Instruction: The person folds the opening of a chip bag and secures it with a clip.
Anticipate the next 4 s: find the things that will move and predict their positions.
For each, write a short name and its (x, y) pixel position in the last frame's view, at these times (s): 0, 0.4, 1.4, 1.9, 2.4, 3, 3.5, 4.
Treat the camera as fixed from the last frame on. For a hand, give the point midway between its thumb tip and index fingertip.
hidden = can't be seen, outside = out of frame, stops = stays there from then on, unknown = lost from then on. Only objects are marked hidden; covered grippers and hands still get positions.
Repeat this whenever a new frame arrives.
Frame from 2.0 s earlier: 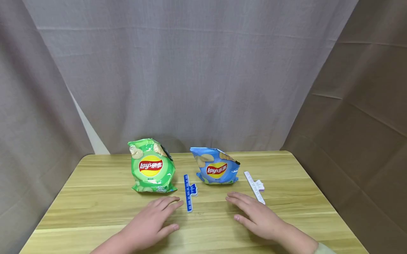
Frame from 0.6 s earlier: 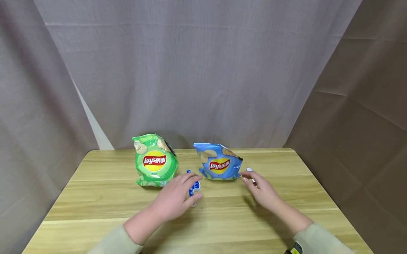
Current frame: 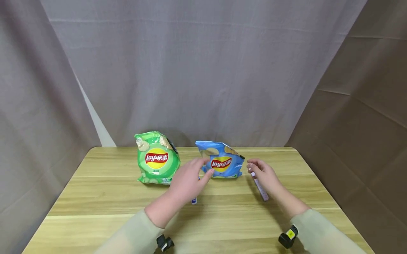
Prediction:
left hand: (219, 164) (225, 153) (234, 144) (232, 144) (234, 148) stops
right hand: (255, 161) (255, 159) (250, 157) (249, 159) (248, 159) (247, 158) (245, 158) (243, 156)

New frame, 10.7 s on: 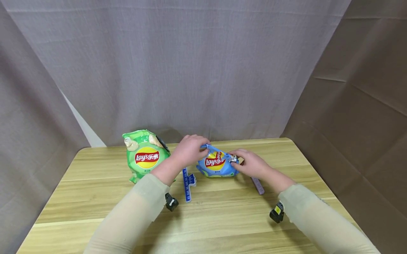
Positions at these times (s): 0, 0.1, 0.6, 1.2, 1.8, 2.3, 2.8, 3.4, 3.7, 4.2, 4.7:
right hand: (236, 158) (236, 159) (245, 157) (255, 161) (263, 166) (265, 171) (267, 173) (266, 171) stops

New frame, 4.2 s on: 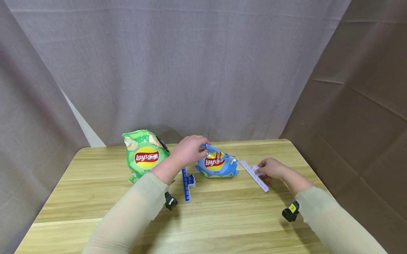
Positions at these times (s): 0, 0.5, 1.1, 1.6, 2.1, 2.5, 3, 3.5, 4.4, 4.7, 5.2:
light purple bag clip: (255, 175) (257, 173) (257, 161) (254, 159) (253, 160) (254, 161) (253, 164) (255, 165) (248, 161) (245, 161) (242, 158)
right hand: (263, 172) (265, 169) (266, 157) (264, 157) (264, 159) (266, 161) (266, 166) (267, 166) (259, 161) (258, 160) (255, 158)

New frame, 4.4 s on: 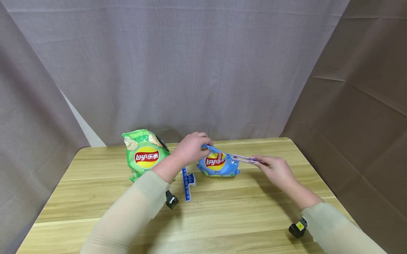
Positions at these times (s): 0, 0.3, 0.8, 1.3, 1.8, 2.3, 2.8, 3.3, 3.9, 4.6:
light purple bag clip: (247, 160) (245, 160) (242, 157) (240, 157) (235, 158) (232, 157) (229, 155) stops
right hand: (259, 160) (258, 159) (255, 157) (252, 156) (247, 156) (245, 155) (242, 153) (241, 152) stops

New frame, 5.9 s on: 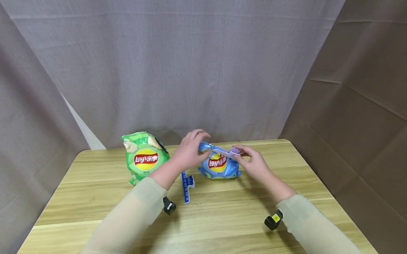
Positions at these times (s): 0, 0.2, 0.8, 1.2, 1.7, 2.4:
left hand: (217, 145) (214, 144) (208, 145) (207, 146) (207, 147) (195, 151)
right hand: (240, 151) (240, 151) (241, 151) (242, 152) (241, 153) (257, 149)

